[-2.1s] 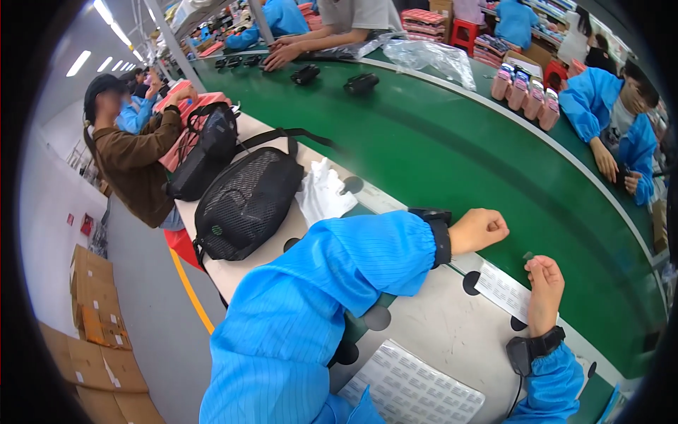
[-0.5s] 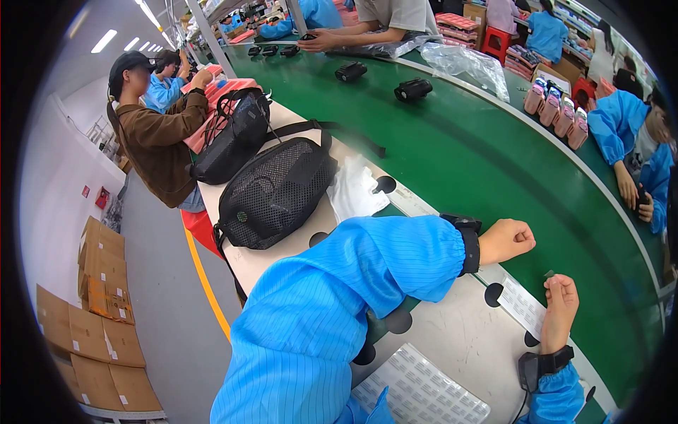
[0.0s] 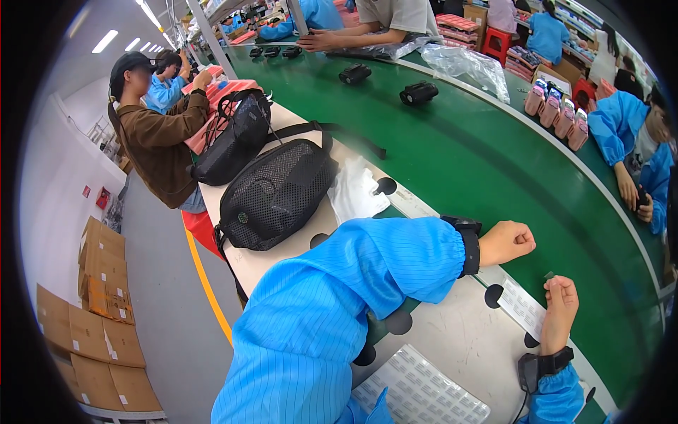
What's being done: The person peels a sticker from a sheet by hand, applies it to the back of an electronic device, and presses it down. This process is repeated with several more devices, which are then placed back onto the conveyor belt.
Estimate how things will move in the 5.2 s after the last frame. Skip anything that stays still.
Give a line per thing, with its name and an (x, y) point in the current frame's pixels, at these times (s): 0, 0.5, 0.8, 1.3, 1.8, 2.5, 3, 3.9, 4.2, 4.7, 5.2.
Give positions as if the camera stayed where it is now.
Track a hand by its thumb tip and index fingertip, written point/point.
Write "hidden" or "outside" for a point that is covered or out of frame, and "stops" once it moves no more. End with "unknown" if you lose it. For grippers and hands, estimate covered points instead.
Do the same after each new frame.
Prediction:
black electronic device: (418, 93) (418, 93) (418, 93) (418, 93) (463, 101) (560, 171) (634, 304) (630, 292) (633, 292) stops
small clear sticker: (549, 276) (548, 275) (548, 275) (545, 276) (544, 276) (557, 271) (626, 259) (576, 298) (572, 296) (567, 294) (564, 291)
left hand: (533, 247)/(528, 246) (533, 248)/(529, 247) (533, 249)/(528, 247) (529, 246)/(526, 246) (459, 118)/(448, 89) (517, 135)/(520, 142) (568, 268)/(571, 249) (569, 261)/(570, 236) (565, 292)/(573, 240) (561, 296)/(570, 241) (559, 293)/(569, 238)

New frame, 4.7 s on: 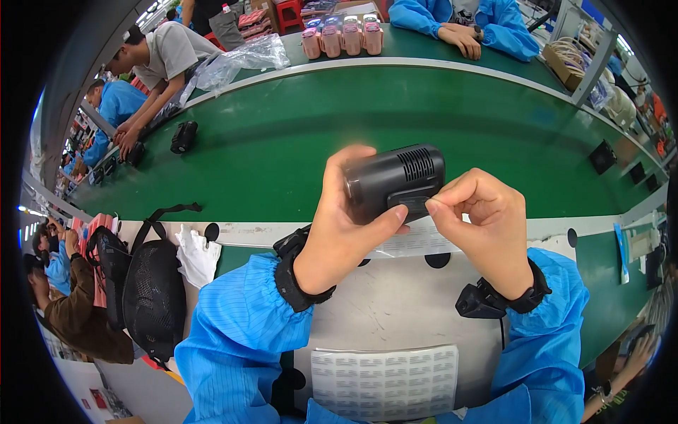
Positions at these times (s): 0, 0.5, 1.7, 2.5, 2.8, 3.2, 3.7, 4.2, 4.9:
black electronic device: (394, 183) (393, 182) (472, 135) (485, 49) stops
black electronic device: (184, 137) (184, 137) (184, 137) (184, 137) (184, 137) (184, 137) (184, 137) (184, 137) (238, 113)
narrow white sticker strip: (415, 240) (415, 240) (415, 240) (423, 207) (432, 207) (434, 205) (402, 190) (401, 244) (401, 272)
small clear sticker: hidden hidden hidden hidden hidden (408, 191) (426, 120) (393, 174) (398, 151)
left hand: (405, 213)/(372, 149) (400, 211)/(368, 148) (377, 234)/(376, 188) (389, 203)/(394, 195) (394, 202)/(399, 195) (397, 202)/(400, 198) (355, 181)/(357, 176) (361, 241)/(362, 217) (244, 116)/(230, 120)
right hand: (432, 209)/(440, 208) (434, 200)/(446, 188) (482, 136)/(503, 109) (423, 206)/(417, 186) (416, 191)/(417, 182) (415, 194)/(416, 185) (436, 192)/(438, 129) (423, 238)/(404, 184) (415, 199)/(409, 163)

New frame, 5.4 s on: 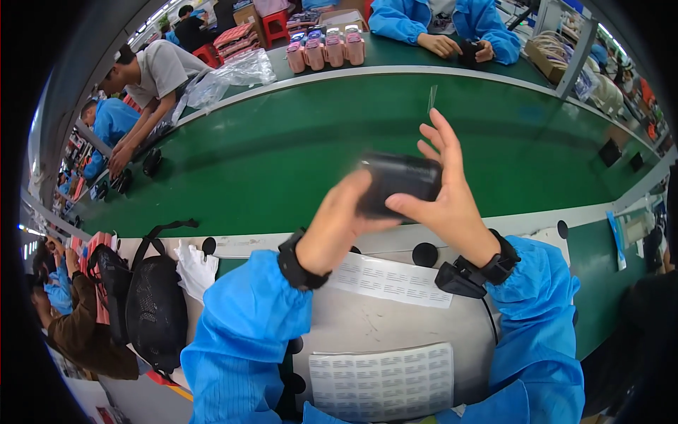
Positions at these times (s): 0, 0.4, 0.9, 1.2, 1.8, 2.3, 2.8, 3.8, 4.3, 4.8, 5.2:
black electronic device: (398, 184) (379, 198) (348, 190) (352, 186) (365, 178) (370, 178) (386, 192) (471, 58) stops
narrow white sticker strip: (390, 281) (390, 281) (390, 281) (390, 281) (390, 281) (390, 281) (390, 281) (368, 207) (362, 228) (363, 211) (362, 216)
small clear sticker: (432, 99) (430, 122) (395, 196) (391, 197) (394, 197) (397, 192) hidden hidden hidden hidden hidden
left hand: (359, 167)/(384, 163) (364, 177)/(372, 161) (376, 203)/(353, 155) (383, 208)/(352, 155) (387, 206)/(354, 153) (379, 195)/(354, 153) (369, 183)/(368, 160) (352, 222)/(347, 209) (351, 243)/(340, 218) (323, 236)/(311, 212) (315, 243)/(305, 216)
right hand: (404, 179)/(434, 116) (436, 156)/(445, 118) (408, 192)/(411, 188) (407, 195)/(410, 192) (410, 198)/(416, 197) (418, 188)/(428, 167) (403, 199)/(409, 145) (436, 147)/(433, 119) (385, 231)/(380, 212) (400, 218)/(402, 213) (394, 219)/(399, 212)

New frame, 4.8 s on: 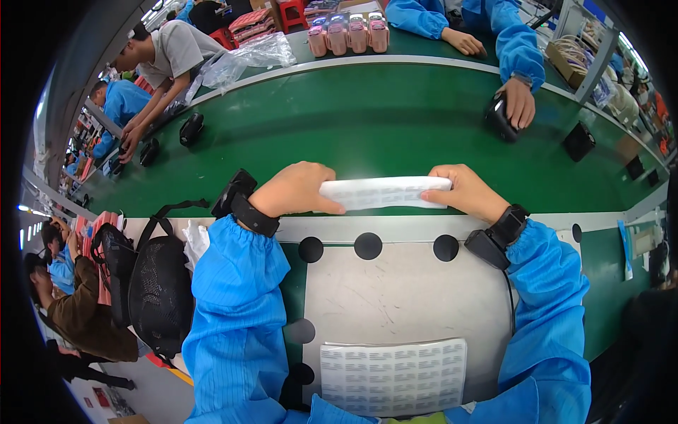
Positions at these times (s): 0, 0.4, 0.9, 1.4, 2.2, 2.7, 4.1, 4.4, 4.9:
narrow white sticker strip: (383, 193) (382, 197) (393, 207) (385, 209) (390, 203) (392, 208) (384, 211) (382, 211) (379, 207)
left hand: (342, 215)/(330, 190) (333, 222)/(322, 195) (400, 221)/(393, 198) (395, 214)/(388, 206) (383, 210)/(380, 200) (399, 217)/(393, 199) (390, 203)/(383, 203) (389, 199)/(383, 198) (386, 198)/(380, 196)
right hand: (422, 202)/(424, 197) (417, 202)/(421, 195) (410, 212)/(405, 198) (410, 210)/(405, 203) (401, 216)/(402, 200) (404, 210)/(403, 203) (409, 201)/(409, 207) (409, 203)/(408, 208) (418, 190)/(415, 185)

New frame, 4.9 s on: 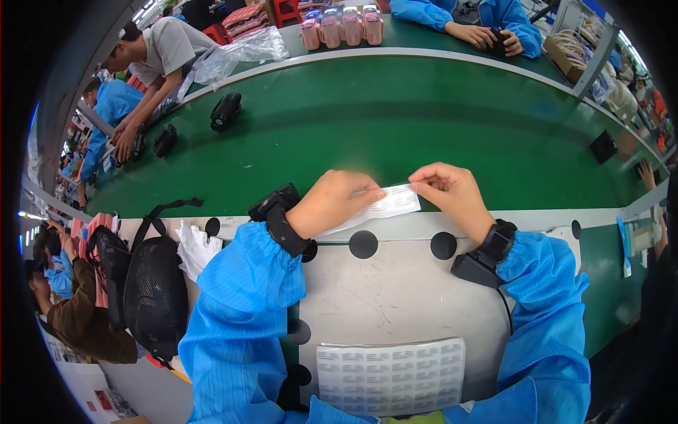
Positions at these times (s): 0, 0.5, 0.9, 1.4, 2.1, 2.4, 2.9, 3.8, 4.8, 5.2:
black electronic device: (226, 111) (226, 111) (226, 111) (226, 111) (226, 111) (252, 101) (343, 107) (449, 161) (425, 166) (419, 167)
narrow white sticker strip: (376, 207) (379, 221) (372, 214) (368, 216) (370, 238) stops
small clear sticker: (403, 187) (395, 160) (403, 147) (406, 143) (409, 170) (404, 171) (425, 164) (431, 186) (423, 188) (424, 190)
left hand: (383, 195)/(377, 194) (391, 205)/(382, 202) (378, 204)/(369, 200) (367, 215)/(357, 206) (348, 188)/(349, 177) (253, 109)/(230, 93) (296, 91)/(322, 91) (373, 152)/(378, 129) (414, 195)/(384, 134) (418, 198)/(387, 136)
right hand: (415, 187)/(413, 182) (407, 198)/(407, 158) (409, 196)/(410, 155) (413, 195)/(418, 150) (427, 183)/(421, 164) (422, 168)/(418, 170) (449, 159)/(443, 160) (447, 190)/(455, 182) (443, 193)/(449, 190) (440, 192)/(449, 190)

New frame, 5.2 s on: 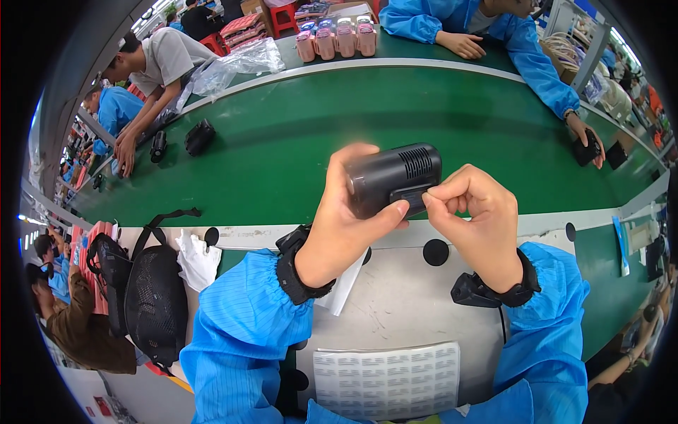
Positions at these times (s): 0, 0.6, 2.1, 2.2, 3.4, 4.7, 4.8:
black electronic device: (393, 181) (411, 193) (496, 131) stops
black electronic device: (199, 137) (199, 137) (199, 137) (199, 137) (199, 137) (249, 119) (249, 117)
narrow white sticker strip: (341, 285) (341, 285) (378, 229) (376, 223) (378, 218) (369, 253) (369, 253)
small clear sticker: hidden hidden (375, 167) (380, 162) (384, 164) (372, 183) (375, 178)
left hand: (406, 208)/(376, 149) (379, 178)/(385, 158) (390, 248)/(383, 204) (388, 243)/(380, 202) (363, 210)/(359, 208) (257, 129)/(236, 109) (257, 124)/(240, 109)
right hand: (428, 201)/(436, 199) (430, 187)/(454, 130) (408, 211)/(396, 179) (410, 208)/(399, 176) (413, 214)/(399, 171) (398, 232)/(388, 188) (398, 225)/(391, 184)

